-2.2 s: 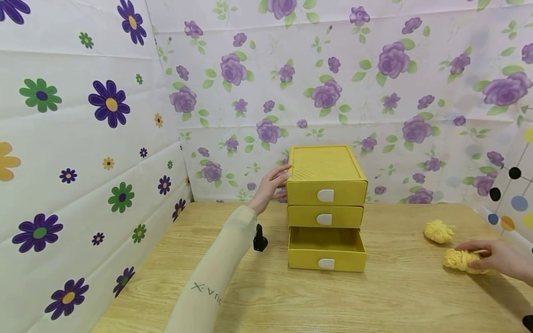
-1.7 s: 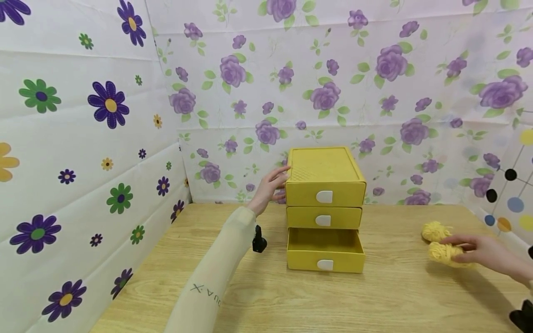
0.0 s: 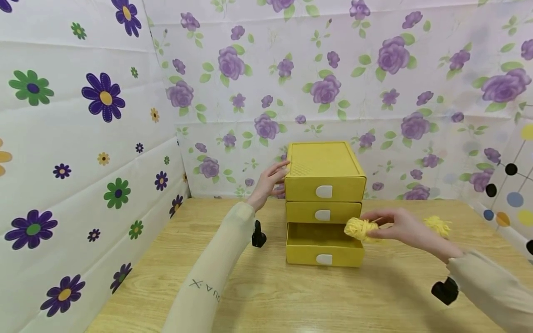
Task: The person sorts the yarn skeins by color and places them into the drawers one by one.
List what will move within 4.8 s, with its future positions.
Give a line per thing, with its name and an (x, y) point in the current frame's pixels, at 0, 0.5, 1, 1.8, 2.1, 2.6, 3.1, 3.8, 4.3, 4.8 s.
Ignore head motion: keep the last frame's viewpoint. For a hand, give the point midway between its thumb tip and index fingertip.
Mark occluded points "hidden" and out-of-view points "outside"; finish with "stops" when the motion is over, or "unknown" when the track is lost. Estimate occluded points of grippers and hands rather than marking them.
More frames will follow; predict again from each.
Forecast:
oblong yellow yarn skein: (362, 229) (341, 230) (321, 227) (309, 243) stops
right hand: (358, 224) (335, 223) (314, 222) (307, 220) (309, 219) (326, 219) (356, 211) (391, 205) (413, 207) (427, 209)

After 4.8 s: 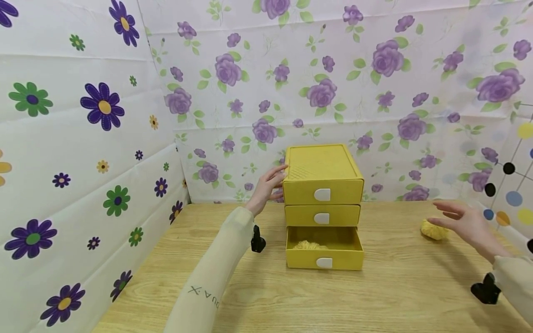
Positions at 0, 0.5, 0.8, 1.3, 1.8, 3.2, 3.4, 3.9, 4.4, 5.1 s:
round yellow yarn skein: (434, 229) (434, 229) (434, 227) (433, 227) (433, 229) (401, 230) (396, 232) (380, 233) (357, 232) (345, 233)
right hand: (425, 209) (425, 216) (424, 218) (422, 221) (423, 223) (397, 226) (392, 227) (377, 228) (356, 227) (342, 229)

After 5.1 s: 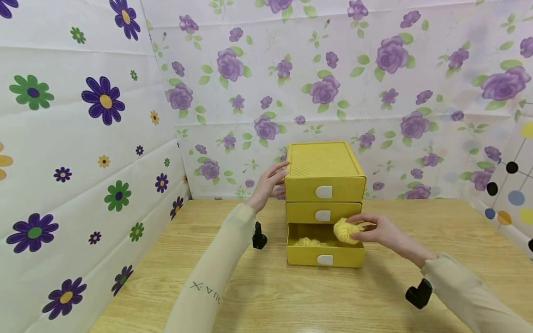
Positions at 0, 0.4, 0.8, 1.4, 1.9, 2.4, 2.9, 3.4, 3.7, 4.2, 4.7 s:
yellow drawer with white handle: (326, 254) (326, 254) (326, 254) (326, 254) (326, 254) (326, 254) (325, 255) (324, 249) (323, 244) (323, 237) (323, 232)
right hand: (344, 227) (347, 226) (347, 224) (337, 243) (332, 252) (327, 256) (326, 254) (325, 249) (325, 243) (324, 236) (324, 233)

